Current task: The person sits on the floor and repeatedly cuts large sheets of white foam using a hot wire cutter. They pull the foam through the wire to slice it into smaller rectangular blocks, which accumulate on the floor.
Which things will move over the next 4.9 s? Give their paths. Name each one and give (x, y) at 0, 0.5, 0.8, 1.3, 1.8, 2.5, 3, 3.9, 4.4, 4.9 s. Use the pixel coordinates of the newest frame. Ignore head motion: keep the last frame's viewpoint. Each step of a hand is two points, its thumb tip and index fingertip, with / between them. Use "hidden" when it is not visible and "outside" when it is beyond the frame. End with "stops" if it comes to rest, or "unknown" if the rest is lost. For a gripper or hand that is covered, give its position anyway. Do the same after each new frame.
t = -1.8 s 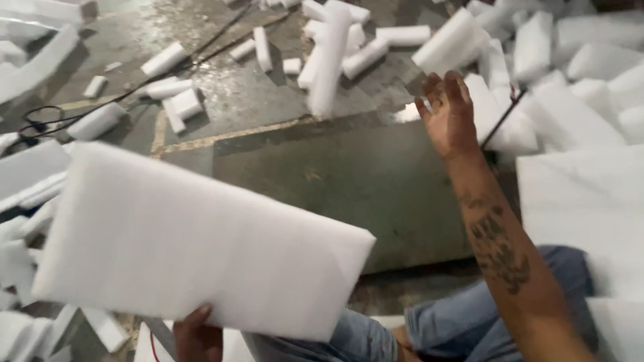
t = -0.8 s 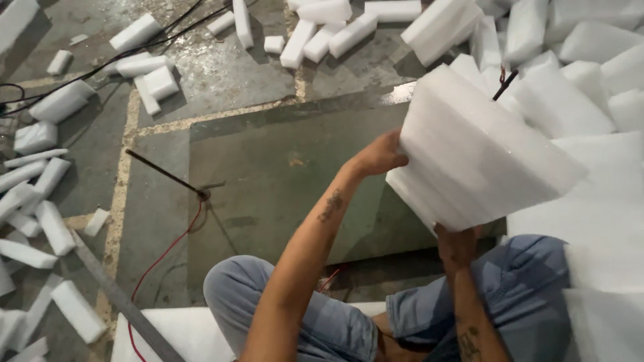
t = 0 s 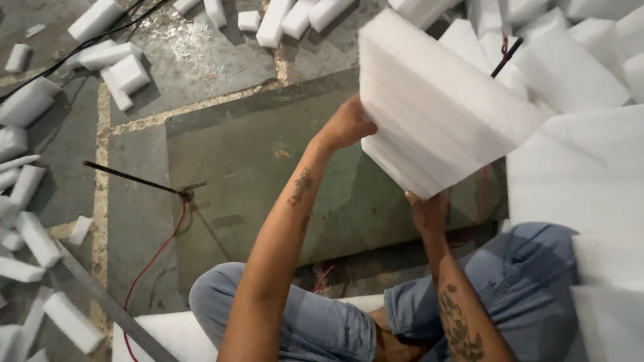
white foam sheet: (441, 109) (395, 92) (366, 83) (323, 75) (290, 76) (238, 82) (217, 82) (172, 205) (252, 205) (435, 162)
white foam block: hidden hidden hidden hidden hidden hidden hidden (409, 267) outside outside
left hand: (373, 127)/(376, 93) (344, 115)/(345, 84) (324, 109)/(324, 80) (296, 100)/(299, 78) (274, 101)/(277, 84) (240, 112)/(242, 95) (217, 115)/(213, 97) (229, 278)/(228, 270) (268, 265)/(265, 243) (372, 178)/(369, 142)
right hand: (406, 192)/(421, 175) (383, 179)/(406, 166) (370, 172)/(398, 162) (349, 162)/(377, 145) (331, 161)/(355, 144) (306, 160)/(330, 144) (306, 171)/(327, 146) (411, 224)/(412, 211) (382, 228)/(371, 178) (435, 212)/(441, 200)

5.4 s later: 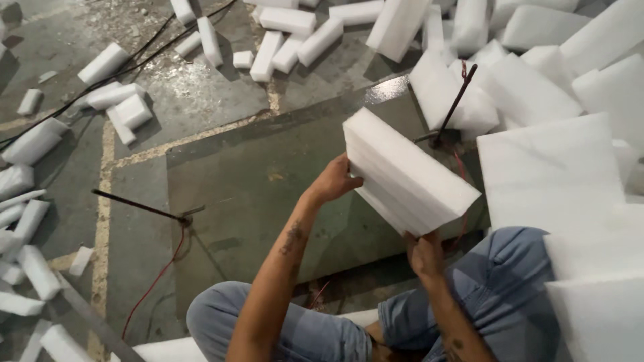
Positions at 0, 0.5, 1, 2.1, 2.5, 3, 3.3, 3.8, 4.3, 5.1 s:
white foam sheet: (408, 171) (397, 162) (368, 149) (272, 132) (249, 130) (221, 128) (209, 112) (238, 184) (223, 252) (409, 204)
white foam block: hidden hidden hidden hidden hidden hidden hidden hidden (410, 271) (242, 44)
left hand: (361, 181)/(362, 155) (352, 173)/(351, 150) (335, 163)/(333, 144) (259, 147)/(262, 138) (242, 148)/(243, 136) (218, 149)/(220, 139) (204, 146)/(202, 143) (236, 241)/(226, 229) (256, 316)/(241, 302) (361, 211)/(335, 148)
right hand: (407, 233)/(415, 219) (391, 229)/(403, 212) (374, 209)/(382, 201) (312, 194)/(335, 175) (298, 192)/(316, 173) (283, 189)/(299, 170) (298, 211)/(315, 186) (381, 236)/(374, 204) (400, 228)/(402, 222) (415, 241)/(426, 219)

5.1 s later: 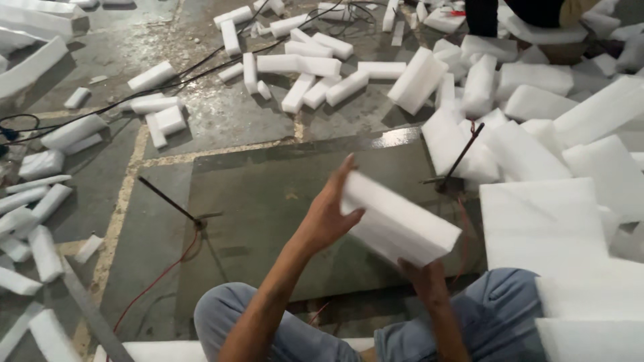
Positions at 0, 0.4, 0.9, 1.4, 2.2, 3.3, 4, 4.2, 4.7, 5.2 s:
white foam sheet: (401, 219) (425, 211) (413, 199) (391, 179) (335, 151) (288, 150) (267, 157) (292, 236) (282, 285) (323, 272)
white foam block: hidden hidden hidden hidden hidden hidden hidden hidden (396, 283) (335, 89)
left hand: (360, 213)/(348, 156) (395, 201)/(416, 154) (386, 188)/(404, 142) (364, 169)/(378, 124) (310, 141)/(316, 99) (265, 139)/(265, 102) (196, 191)/(180, 167) (204, 268)/(203, 248) (201, 319)/(213, 299) (276, 304)/(261, 277)
right hand: (402, 259)/(414, 241) (409, 255)/(422, 246) (395, 249)/(407, 240) (379, 229)/(395, 217) (339, 206)/(366, 193) (311, 204)/(329, 188) (362, 240)/(374, 213) (379, 258)/(389, 221) (413, 244)/(410, 239) (380, 288)/(383, 236)

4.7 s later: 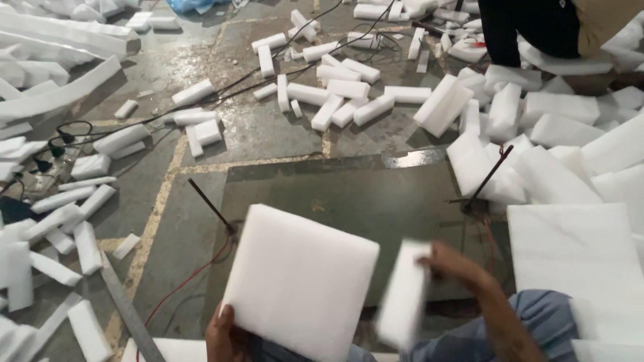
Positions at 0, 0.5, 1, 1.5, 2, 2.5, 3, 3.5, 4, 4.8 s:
white foam sheet: (300, 284) (339, 270) (426, 236) (427, 239) (405, 219) (381, 196) (357, 181) (334, 171) (315, 167) (303, 157)
white foam block: (404, 294) (356, 111) stops
left hand: (228, 309)/(237, 293) (296, 295)/(283, 272) (395, 227)/(409, 190) (406, 223)/(426, 191) (386, 206)/(406, 174) (361, 184)/(376, 152) (334, 168)/(345, 138) (311, 156)/(320, 127) (293, 152)/(303, 123) (267, 154)/(269, 126)
right hand: (421, 252)/(418, 249) (390, 287)/(393, 241) (428, 269)/(437, 257) (417, 268)/(437, 257) (398, 256)/(416, 243) (377, 234)/(394, 222) (357, 219)/(379, 214) (336, 207)/(358, 202) (322, 201)/(343, 194) (330, 254)/(352, 231)

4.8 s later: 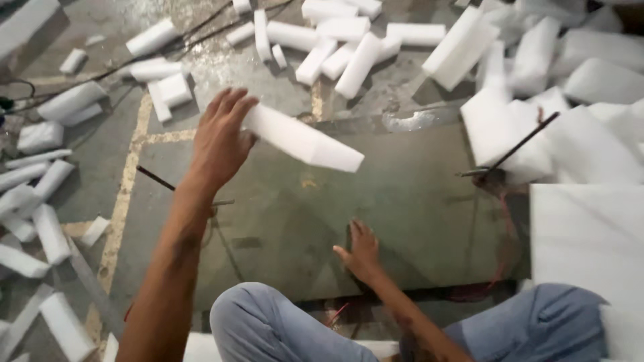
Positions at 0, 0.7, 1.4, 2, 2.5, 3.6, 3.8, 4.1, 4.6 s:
white foam sheet: (300, 139) (337, 266) (403, 268) (458, 225) (439, 213) (375, 162) (362, 159) (345, 151) (326, 145)
white foam block: hidden (424, 282) (291, 6) stops
left hand: (253, 136)/(253, 98) (296, 303)/(275, 274) (364, 277)/(371, 244) (442, 215)/(468, 189) (425, 196)/(444, 177) (352, 147)/(365, 126) (336, 142)/(348, 122) (316, 129)/(329, 114) (298, 129)/(309, 109)
right hand: (333, 241)/(357, 213) (446, 281)/(458, 257) (426, 287)/(430, 264) (448, 259)/(467, 252) (428, 246)/(446, 238) (377, 196)/(404, 186) (365, 192)/(392, 182) (348, 184)/(378, 171) (335, 181)/(359, 167)

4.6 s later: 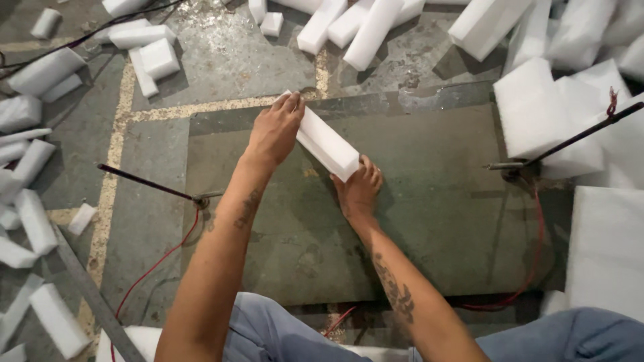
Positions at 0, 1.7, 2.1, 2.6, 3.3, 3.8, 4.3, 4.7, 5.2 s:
white foam sheet: (322, 139) (368, 284) (398, 318) (473, 264) (458, 229) (443, 207) (420, 189) (398, 171) (370, 154)
white foam block: hidden (477, 119) (236, 42) stops
left hand: (287, 122)/(300, 97) (323, 310)/(310, 282) (353, 317)/(361, 290) (391, 313)/(395, 280) (390, 322)/(389, 295) (383, 321)/(381, 295) (382, 319)/(377, 295) (379, 312)/(377, 287) (395, 261)/(380, 228)
right hand: (333, 177)/(360, 161) (556, 208)/(560, 191) (419, 340)/(427, 285) (476, 301)/(510, 279) (463, 265)/(488, 236) (451, 243)/(473, 213) (431, 217)/(449, 191) (413, 199)/(427, 174) (387, 178)/(397, 154)

